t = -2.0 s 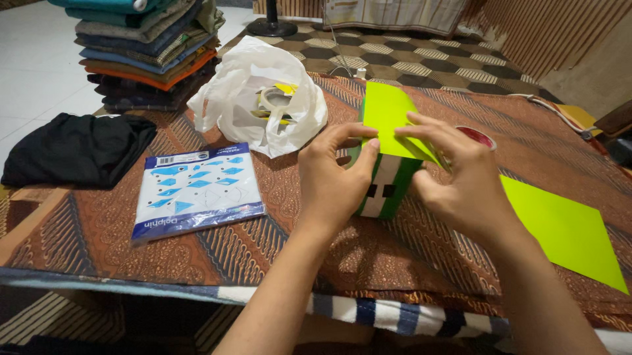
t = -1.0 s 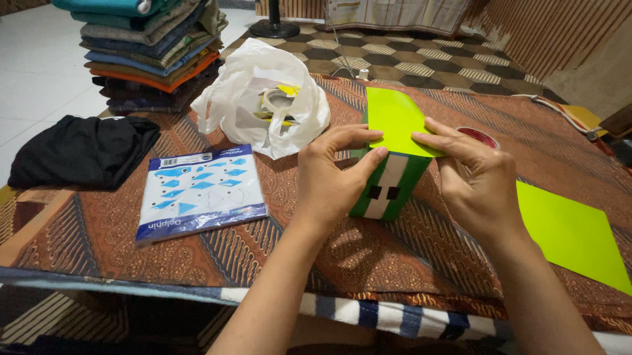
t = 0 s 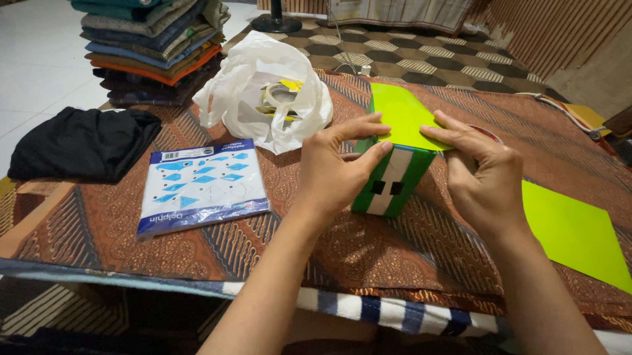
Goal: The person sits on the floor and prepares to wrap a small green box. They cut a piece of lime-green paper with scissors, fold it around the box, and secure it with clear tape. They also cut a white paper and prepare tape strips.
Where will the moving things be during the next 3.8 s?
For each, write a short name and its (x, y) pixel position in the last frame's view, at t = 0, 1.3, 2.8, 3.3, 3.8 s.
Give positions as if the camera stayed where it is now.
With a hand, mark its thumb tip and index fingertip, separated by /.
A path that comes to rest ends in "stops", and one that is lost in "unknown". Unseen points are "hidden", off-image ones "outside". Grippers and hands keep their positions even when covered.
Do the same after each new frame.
small green box: (393, 177) (392, 177) (390, 176) (392, 177) (380, 180)
right hand: (449, 150)/(427, 128) (450, 164)/(425, 136) (404, 119)/(385, 105) (425, 112)/(409, 98) (412, 160)/(410, 129)

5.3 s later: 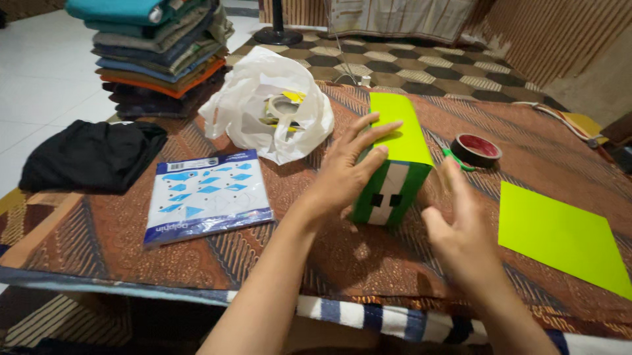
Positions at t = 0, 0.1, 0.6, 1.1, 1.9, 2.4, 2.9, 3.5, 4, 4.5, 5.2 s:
lime-green paper sheet with white back: (405, 130) (417, 132) (439, 184) (411, 163) (424, 178) (427, 198) (443, 195) (441, 182) (441, 181) (431, 155) (445, 165)
small green box: (390, 187) (401, 189) (379, 144) (350, 123) stops
green-handled scissors: (452, 157) (452, 157) (452, 157) (452, 157) (456, 154) (479, 161) (517, 214) (507, 238) (497, 235) (507, 184) (450, 186)
left hand: (387, 151)/(397, 123) (400, 161)/(385, 107) (392, 191)/(345, 122) (354, 170)/(318, 135) (395, 203)/(401, 181) (399, 209)/(403, 187) (424, 204)/(427, 185) (436, 200)/(435, 170) (434, 199)/(431, 163) (410, 177)/(408, 149) (408, 197)/(429, 198)
right hand: (431, 210)/(446, 160) (437, 191)/(462, 140) (438, 191)/(438, 155) (449, 191)/(432, 170) (450, 157)/(476, 155) (481, 171)/(503, 170) (527, 222)/(521, 248) (534, 251)/(492, 288) (513, 255)/(477, 281) (498, 208)/(526, 223) (479, 201)/(481, 177)

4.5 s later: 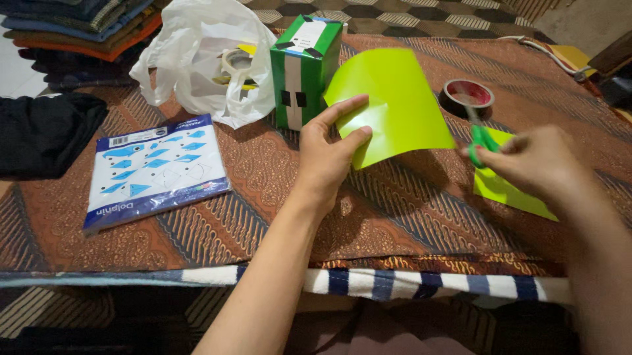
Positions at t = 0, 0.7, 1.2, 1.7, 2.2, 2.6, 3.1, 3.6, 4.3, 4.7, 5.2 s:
lime-green paper sheet with white back: (393, 105) (408, 114) (385, 179) (391, 175) (382, 172) (377, 172) (379, 175) (377, 176) (379, 177) (379, 177) (371, 179)
green-handled scissors: (478, 131) (409, 144) stops
left hand: (370, 132)/(368, 100) (369, 154)/(392, 154) (344, 214)/(368, 192) (342, 179)/(337, 160) (380, 234)/(374, 177) (383, 233)/(372, 178) (380, 232)/(375, 180) (371, 231)/(363, 182) (371, 227)/(353, 178) stops
right hand: (472, 158)/(501, 172) (451, 153)/(455, 126) (428, 222)/(405, 197) (421, 193)/(427, 173) (405, 174)/(406, 160) (400, 175)/(403, 159) (368, 162)/(371, 149) (366, 166)/(369, 156) (367, 169)/(369, 157) (369, 169)/(370, 159) (365, 175)/(352, 154)

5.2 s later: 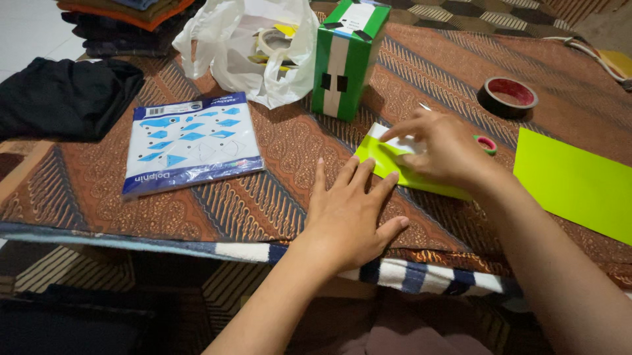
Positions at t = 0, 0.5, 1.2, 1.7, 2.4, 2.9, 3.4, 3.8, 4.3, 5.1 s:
lime-green paper sheet with white back: (407, 170) (395, 164) (415, 161) (420, 168) (420, 163) (420, 165) (431, 178) (417, 200) (412, 98) (437, 94)
green-handled scissors: (480, 143) (480, 143) (480, 143) (480, 143) (480, 143) (480, 143) (466, 132) (462, 133) (494, 120) (570, 103)
left hand: (405, 222)/(391, 172) (404, 229)/(397, 180) (403, 228)/(374, 165) (401, 228)/(376, 166) (423, 196)/(427, 161) (382, 195)/(347, 153) (407, 195)/(415, 140) (397, 226)/(397, 179) (432, 115)/(423, 116) (432, 89)/(435, 80)
right hand: (399, 165)/(387, 143) (397, 172)/(364, 145) (406, 222)/(387, 175) (461, 252)/(449, 204) (416, 212)/(431, 168) (418, 239)/(448, 180) (473, 146)/(476, 147) (461, 154)/(479, 165) (486, 146)/(486, 160) (511, 121)/(495, 119)

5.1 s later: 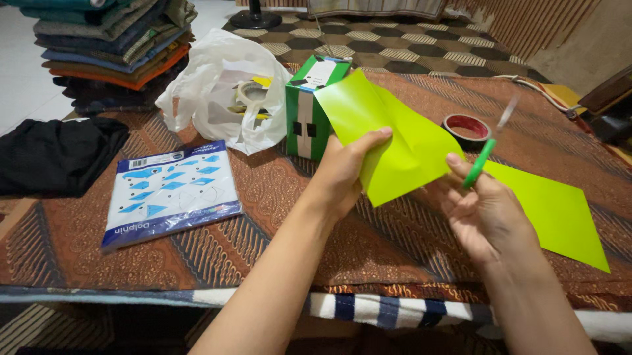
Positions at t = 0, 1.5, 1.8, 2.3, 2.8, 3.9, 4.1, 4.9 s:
lime-green paper sheet with white back: (391, 136) (380, 160) (380, 181) (379, 187) (377, 150) (391, 112) stops
green-handled scissors: (490, 144) (487, 149) (472, 136) (442, 139) (517, 165) (425, 206) stops
left hand: (384, 133)/(388, 124) (359, 177)/(387, 176) (368, 192)/(386, 193) (370, 198)/(385, 196) (366, 176)/(379, 172) (383, 156)/(376, 146) stops
right hand: (456, 156)/(445, 154) (444, 153)/(440, 165) (445, 127)/(423, 146) (429, 119)/(403, 145) (499, 169)/(476, 196) (419, 232)/(415, 260) (418, 230)/(413, 260) (413, 230)/(416, 260)

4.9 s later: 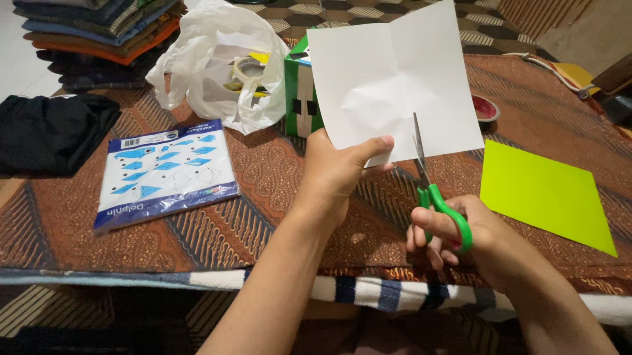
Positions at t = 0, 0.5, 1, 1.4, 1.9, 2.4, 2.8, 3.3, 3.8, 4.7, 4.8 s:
lime-green paper sheet with white back: (397, 90) (396, 89) (393, 89) (396, 94) (401, 97) (407, 105) (408, 108) (412, 113) (413, 120) (412, 129) (413, 131)
green-handled scissors: (428, 187) (427, 188) (426, 189) (425, 185) (424, 181) (426, 175) (427, 172) (429, 168) (429, 164) (430, 158) (431, 157)
left hand: (389, 137)/(379, 126) (390, 137)/(380, 125) (389, 138)/(379, 125) (390, 141)/(381, 127) (392, 144)/(384, 134) (396, 153)/(391, 139) (398, 157)/(392, 144) (400, 165)/(396, 152) (402, 169)/(400, 158) (401, 177)/(399, 165) (402, 176)/(402, 163)
right hand: (417, 214)/(419, 245) (416, 215)/(427, 250) (408, 213)/(426, 254) (411, 209)/(425, 246) (410, 205)/(422, 240) (412, 196)/(422, 233) (413, 194)/(417, 225) (415, 189)/(413, 209) (415, 180)/(411, 194) (417, 174)/(410, 189) (416, 175)/(411, 188)

